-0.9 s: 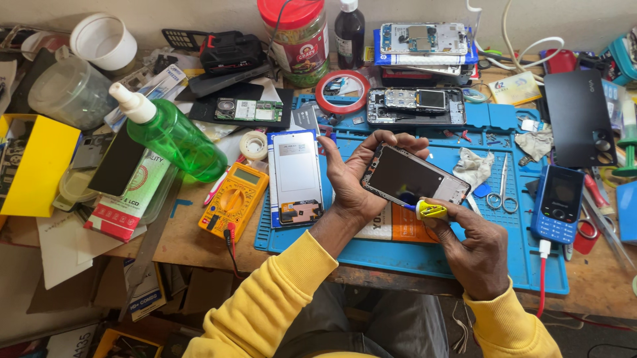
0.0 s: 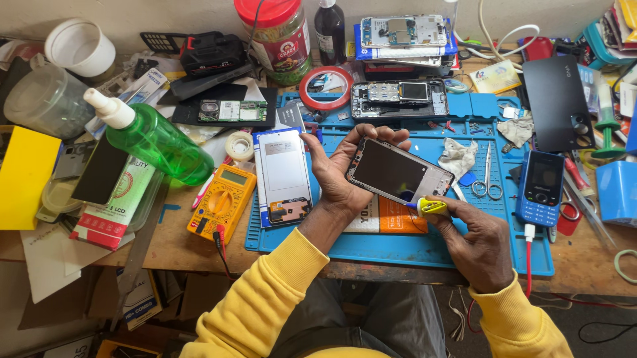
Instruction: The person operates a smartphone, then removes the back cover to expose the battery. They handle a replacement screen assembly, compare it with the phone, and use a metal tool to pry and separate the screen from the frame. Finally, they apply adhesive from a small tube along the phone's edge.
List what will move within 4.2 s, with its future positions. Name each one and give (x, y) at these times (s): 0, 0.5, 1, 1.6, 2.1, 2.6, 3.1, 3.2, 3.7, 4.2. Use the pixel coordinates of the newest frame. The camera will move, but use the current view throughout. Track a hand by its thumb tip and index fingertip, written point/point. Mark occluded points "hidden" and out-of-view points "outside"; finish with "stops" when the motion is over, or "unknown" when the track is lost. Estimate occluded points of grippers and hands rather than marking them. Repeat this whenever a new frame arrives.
small yellow adhesive tube: (430, 207) (438, 208) (447, 212) (452, 214) (451, 164) (395, 137) (392, 136) stops
left hand: (293, 135)/(368, 133) (292, 136)/(368, 133) (291, 136)/(367, 133) (292, 134)/(370, 133) (296, 126)/(382, 108) (295, 134)/(380, 115) stops
right hand: (432, 218)/(434, 196) (439, 220)/(440, 199) (448, 224)/(449, 203) (455, 225)/(454, 205) (450, 172)/(451, 148) (396, 150)/(395, 128) (392, 150)/(391, 127) stops

